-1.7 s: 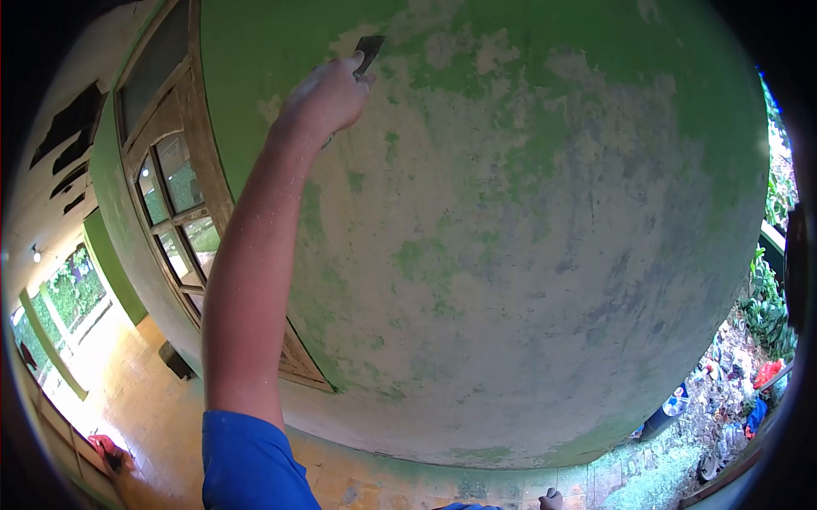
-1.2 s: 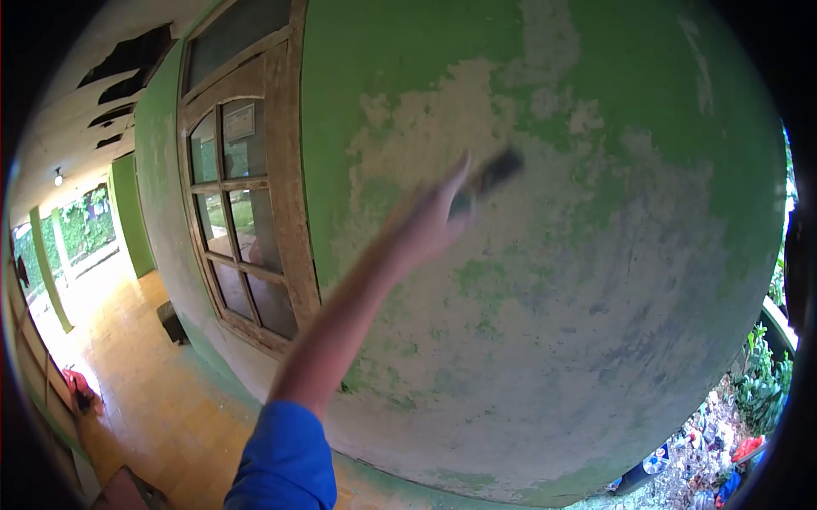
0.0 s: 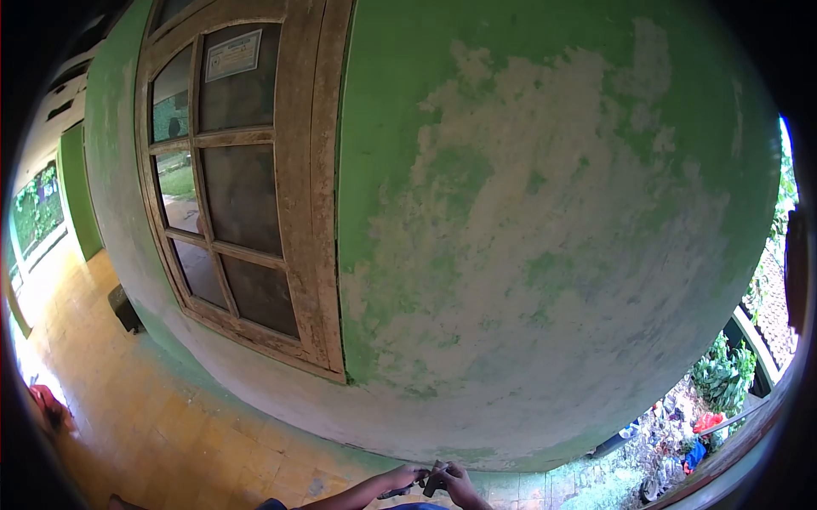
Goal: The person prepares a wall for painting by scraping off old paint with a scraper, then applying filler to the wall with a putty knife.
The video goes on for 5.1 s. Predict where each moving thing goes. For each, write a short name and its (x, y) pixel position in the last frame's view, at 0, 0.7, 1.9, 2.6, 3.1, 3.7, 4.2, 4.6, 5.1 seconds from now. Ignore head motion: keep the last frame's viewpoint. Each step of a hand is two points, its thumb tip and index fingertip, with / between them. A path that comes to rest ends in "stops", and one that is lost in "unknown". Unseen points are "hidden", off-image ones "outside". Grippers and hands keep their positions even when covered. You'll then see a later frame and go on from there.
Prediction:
metal scraper with green handle: (403, 486) (376, 476) (379, 458) (390, 464) (634, 272) (684, 99) (676, 92) (679, 107) (676, 102)
rolled piece of sandpaper: (434, 479) (398, 470) hidden hidden (367, 480) (349, 472) (341, 484) (363, 492) (380, 502)
left hand: (428, 472)/(433, 475) (388, 466)/(396, 468) (383, 446)/(399, 454) (371, 462)/(383, 469) (359, 466)/(371, 479) (347, 466)/(354, 481) (356, 478)/(342, 476) (379, 494)/(354, 484) (391, 502)/(372, 498)
right hand: (438, 470)/(436, 472) (407, 464)/(408, 458) (385, 485)/(374, 472) (386, 473)/(385, 453) (654, 251)/(659, 251) (702, 73)/(698, 84) (687, 64)/(683, 84) (694, 83)/(691, 102) (689, 76)/(687, 91)

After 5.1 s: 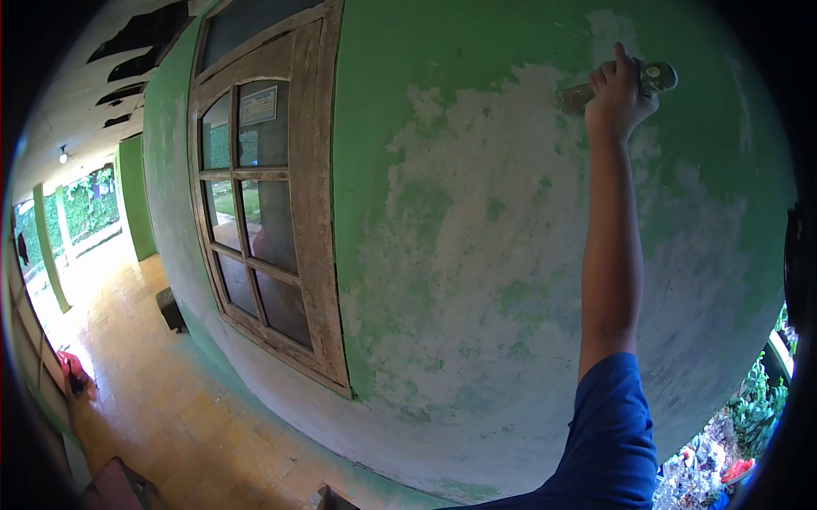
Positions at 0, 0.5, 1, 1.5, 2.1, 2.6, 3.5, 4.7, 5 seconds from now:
metal scraper with green handle: (619, 87) (635, 85) (620, 86) (640, 87) (635, 83) (616, 86) (642, 84) (625, 81) (620, 86)
left hand: (345, 501)/(331, 493) (337, 497)/(337, 496) (353, 507)/(328, 487) (358, 506)/(332, 484) (357, 503)/(332, 482) (361, 503)/(331, 481) (362, 502)/(333, 480) stops
right hand: (626, 49)/(628, 68) (640, 48)/(645, 69) (622, 46)/(629, 69) (634, 45)/(640, 66) (633, 41)/(638, 63) (620, 47)/(626, 68) (636, 40)/(644, 65) (627, 43)/(635, 66) (620, 45)/(628, 70)

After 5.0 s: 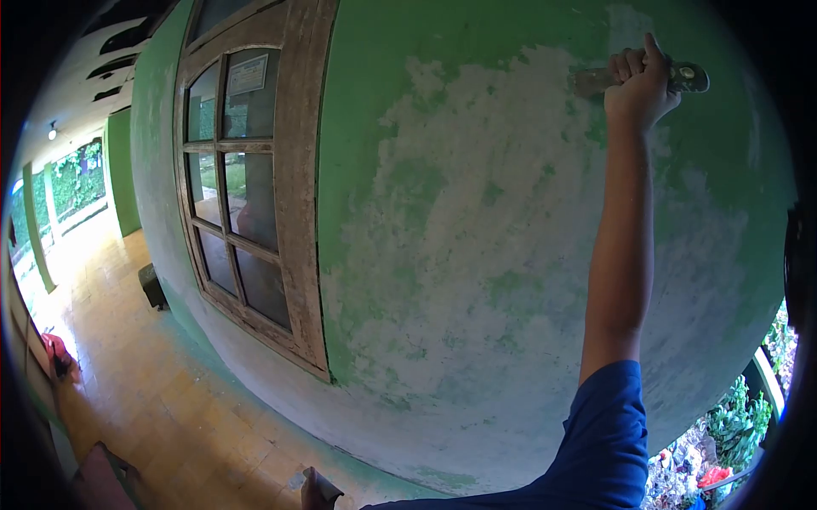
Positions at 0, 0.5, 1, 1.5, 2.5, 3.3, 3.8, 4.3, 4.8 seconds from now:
metal scraper with green handle: (641, 79) (666, 79) (617, 70) (657, 75) (659, 76) (635, 71) (375, 425) (335, 420) (367, 426)
rolled piece of sandpaper: (324, 484) (324, 486) (326, 485) (324, 484) (324, 486) (321, 490) (310, 482) (281, 453) (277, 440)
left hand: (341, 488)/(311, 464) (336, 489)/(312, 468) (342, 486)/(315, 464) (337, 485)/(313, 466) (341, 496)/(309, 467) (333, 493)/(288, 479) (302, 470)/(308, 471) (284, 451)/(283, 443) (282, 456)/(280, 432)
right hand: (645, 38)/(651, 65) (671, 40)/(677, 70) (631, 34)/(634, 56) (661, 36)/(669, 64) (659, 37)/(660, 55) (643, 29)/(647, 59) (367, 444)/(370, 433) (342, 419)/(349, 412) (360, 444)/(362, 428)

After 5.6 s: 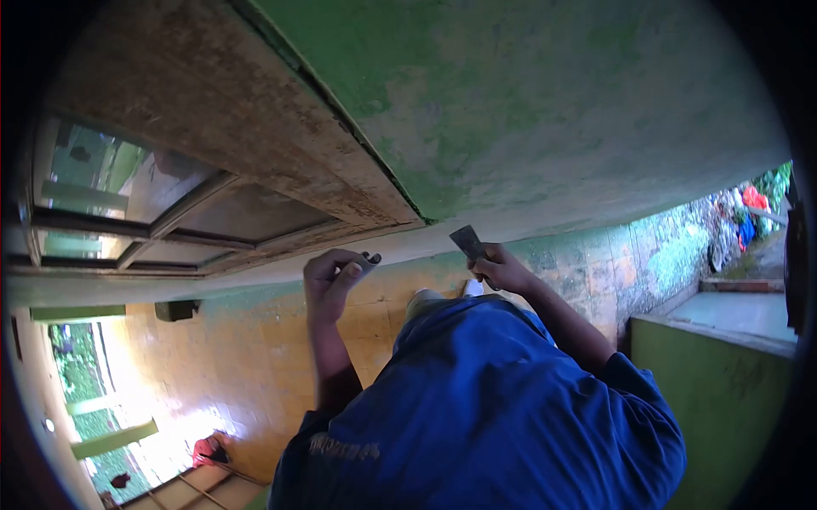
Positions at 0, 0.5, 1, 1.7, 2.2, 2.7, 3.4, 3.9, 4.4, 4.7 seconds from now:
metal scraper with green handle: (477, 258) (479, 256) (440, 257) (435, 240) (434, 241) (438, 253) (436, 238) (424, 253) (428, 247) (427, 246)
rolled piece of sandpaper: (361, 264) (332, 220) (320, 232) stops
left hand: (361, 266)/(362, 259) (337, 223)/(332, 214) (318, 241)/(325, 225) stops
right hand: (475, 267)/(472, 269) (472, 247)/(471, 266) (432, 245)/(433, 263) (430, 225)/(424, 248) (433, 225)/(427, 252) (435, 228)/(431, 258) (435, 218)/(428, 248) (418, 243)/(417, 259) (422, 236)/(422, 241) (420, 236)/(421, 241)

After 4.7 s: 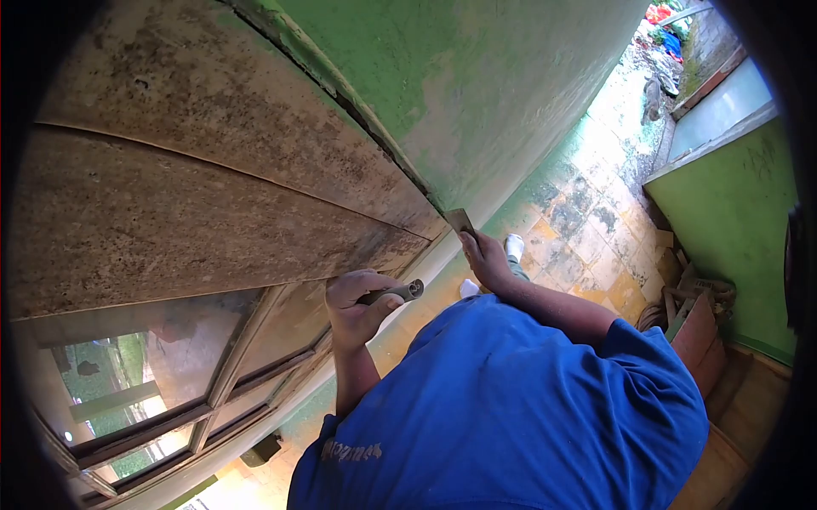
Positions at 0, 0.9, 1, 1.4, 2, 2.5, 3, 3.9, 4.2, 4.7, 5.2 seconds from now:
metal scraper with green handle: (472, 242) (471, 239) (470, 239) (466, 239) (469, 238) (459, 228) (470, 230) (471, 242) (472, 232) (476, 238) (481, 244)
right hand: (462, 237)/(463, 242) (461, 233)/(463, 239) (461, 236)/(463, 242) (459, 236)/(458, 239) (461, 230)/(464, 249) (455, 223)/(455, 240) (463, 227)/(466, 248) (462, 234)/(463, 249) (463, 227)/(465, 244) (468, 223)/(475, 253) (469, 218)/(480, 252)

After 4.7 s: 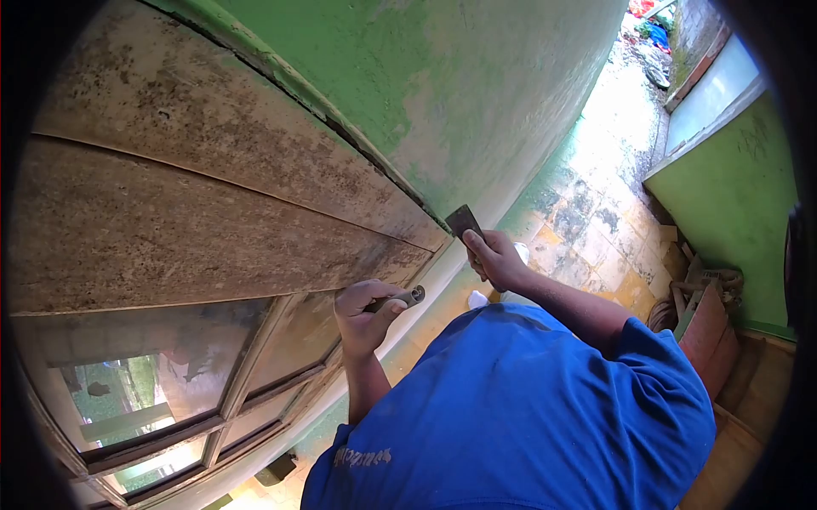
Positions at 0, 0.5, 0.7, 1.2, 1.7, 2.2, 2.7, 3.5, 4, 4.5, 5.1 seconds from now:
metal scraper with green handle: (475, 245) (480, 251) (476, 236) (475, 253) (498, 259) (485, 236) (466, 209) (458, 206) (470, 199) (472, 211) (456, 171)
left hand: (408, 303)/(399, 292) (408, 302)/(398, 291) (407, 303)/(398, 292) (400, 302)/(396, 293) (401, 302)/(396, 293) (394, 302)/(395, 296) (394, 302)/(395, 296) (397, 305)/(398, 298) (387, 292)/(393, 295) stops
right hand: (466, 231)/(475, 260) (466, 226)/(480, 259) (461, 218)/(476, 249) (462, 235)/(475, 260) (490, 233)/(492, 263) (476, 211)/(478, 230) (450, 179)/(462, 207) (440, 166)/(451, 199) (452, 169)/(462, 196) (450, 183)/(462, 210) (432, 154)/(447, 190)

